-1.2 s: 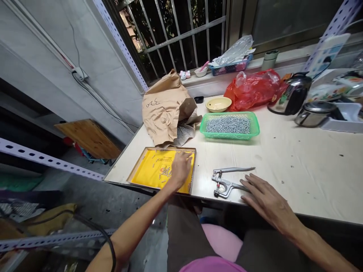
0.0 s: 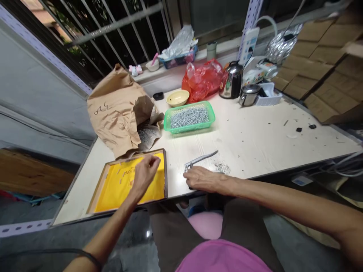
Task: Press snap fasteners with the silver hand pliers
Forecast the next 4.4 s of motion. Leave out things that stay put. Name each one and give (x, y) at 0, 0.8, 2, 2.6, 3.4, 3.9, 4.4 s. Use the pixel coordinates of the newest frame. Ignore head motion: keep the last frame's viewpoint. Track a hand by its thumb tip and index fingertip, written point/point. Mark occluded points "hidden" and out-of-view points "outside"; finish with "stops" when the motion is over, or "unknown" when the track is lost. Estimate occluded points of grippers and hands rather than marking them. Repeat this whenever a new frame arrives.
small metal fastener: (154, 161) (181, 200) (185, 176) (195, 176) (196, 179) stops
left hand: (159, 161)/(160, 163) (182, 204)/(184, 205) (189, 174)/(185, 174) (199, 176)/(195, 180) (199, 178)/(195, 183) (198, 179)/(191, 180) (200, 182)/(194, 185)
right hand: (191, 183)/(193, 185) (185, 176)/(185, 177) (214, 166)/(214, 169) (213, 169)/(213, 170) (216, 169)/(213, 170) stops

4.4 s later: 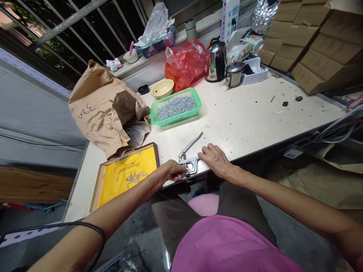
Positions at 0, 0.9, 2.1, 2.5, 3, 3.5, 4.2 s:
silver hand pliers: (192, 157) (192, 158) (199, 154) (201, 155) (201, 157) (195, 161) (196, 149)
left hand: (190, 171)/(184, 174) (191, 171)/(184, 174) (199, 163)/(197, 148) (201, 161)/(198, 154) (201, 161)/(199, 156) (186, 166)/(189, 160) (160, 166)/(163, 167)
right hand: (205, 157)/(202, 158) (197, 161)/(194, 146) (207, 161)/(203, 149) (206, 158)/(206, 154) (206, 159)/(207, 156) (203, 162)/(204, 161) (204, 152)/(205, 151)

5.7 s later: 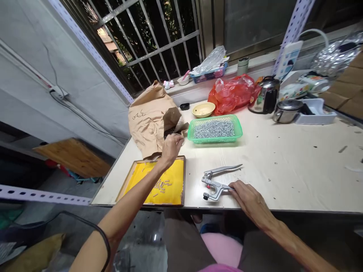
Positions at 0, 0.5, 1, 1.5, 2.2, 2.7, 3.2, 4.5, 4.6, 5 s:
left hand: (184, 140)/(185, 140) (182, 161)/(182, 160) (183, 160)/(182, 162) (180, 164)/(182, 166) (214, 191)/(208, 194) (214, 196)/(209, 198) (216, 199)/(209, 199) (228, 192)/(228, 176) (228, 191)/(227, 179) (228, 188)/(226, 185)
right hand: (232, 191)/(229, 190) (228, 192)/(228, 192) (228, 192)/(228, 192) (228, 190)/(229, 191) (231, 186)/(232, 188) (231, 186)/(231, 188) (228, 194)/(222, 166) (233, 191)/(234, 178) (232, 189)/(234, 181) (232, 186)/(232, 186)

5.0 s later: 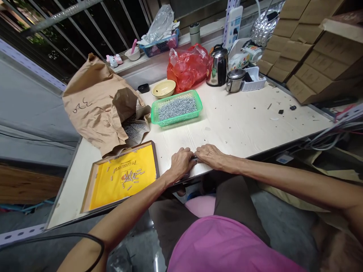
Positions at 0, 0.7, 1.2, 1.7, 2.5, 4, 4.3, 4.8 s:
silver hand pliers: (195, 159) (187, 165) (186, 164) (187, 161) (188, 162) (188, 164) (188, 160) (189, 158)
left hand: (195, 162)/(194, 161) (211, 179)/(208, 167) (204, 182)/(208, 174) (203, 172)/(209, 166) (170, 170)/(169, 172) (142, 171)/(144, 174) (179, 166)/(176, 170) (184, 168)/(181, 173)
right hand: (198, 160)/(199, 159) (192, 145)/(193, 145) (177, 178)/(179, 182) (177, 172)/(176, 177) (194, 167)/(194, 166) (193, 167)/(196, 166) (196, 161)/(198, 161) (196, 160)/(198, 160)

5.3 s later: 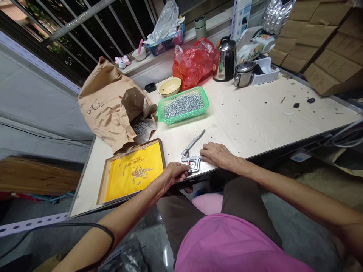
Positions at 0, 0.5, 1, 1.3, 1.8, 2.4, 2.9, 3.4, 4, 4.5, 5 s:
silver hand pliers: (195, 155) (195, 156) (200, 153) (203, 152) (203, 154) (194, 161) (187, 159) (186, 167) (193, 157) stops
small metal fastener: hidden hidden hidden hidden hidden hidden hidden hidden (180, 163) (187, 167) (187, 168)
left hand: (192, 167)/(189, 170) (193, 168)/(188, 172) (201, 162)/(200, 146) (203, 160)/(201, 147) (203, 159)/(202, 154) (217, 172)/(215, 161) (165, 182)/(168, 177) (148, 173)/(150, 174) (183, 162)/(180, 165) (192, 166)/(186, 172) (193, 168)/(187, 174)
right hand: (202, 157)/(204, 156) (204, 160)/(199, 144) (205, 161)/(202, 148) (208, 159)/(209, 151) (207, 155)/(208, 152) (197, 143)/(198, 142) (175, 172)/(177, 173) (167, 127)/(163, 126) (205, 157)/(205, 160) (205, 155)/(204, 158) (201, 160)/(200, 151)

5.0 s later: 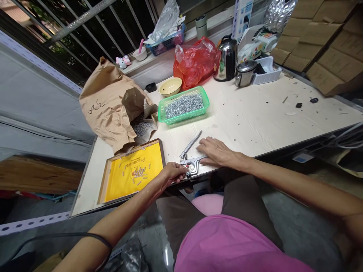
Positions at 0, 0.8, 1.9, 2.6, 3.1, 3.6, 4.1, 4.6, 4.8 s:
left hand: (193, 169)/(186, 174) (190, 163)/(187, 163) (204, 162)/(207, 154) (223, 181)/(218, 165) (150, 166)/(150, 164) (144, 167)/(147, 169) (186, 165)/(183, 168) (191, 167)/(185, 173) (191, 170)/(184, 175)
right hand: (201, 161)/(199, 151) (202, 156)/(195, 149) (204, 150)/(205, 147) (181, 176)/(185, 177) (166, 112)/(158, 101) (200, 165)/(197, 166) (204, 163)/(202, 165) stops

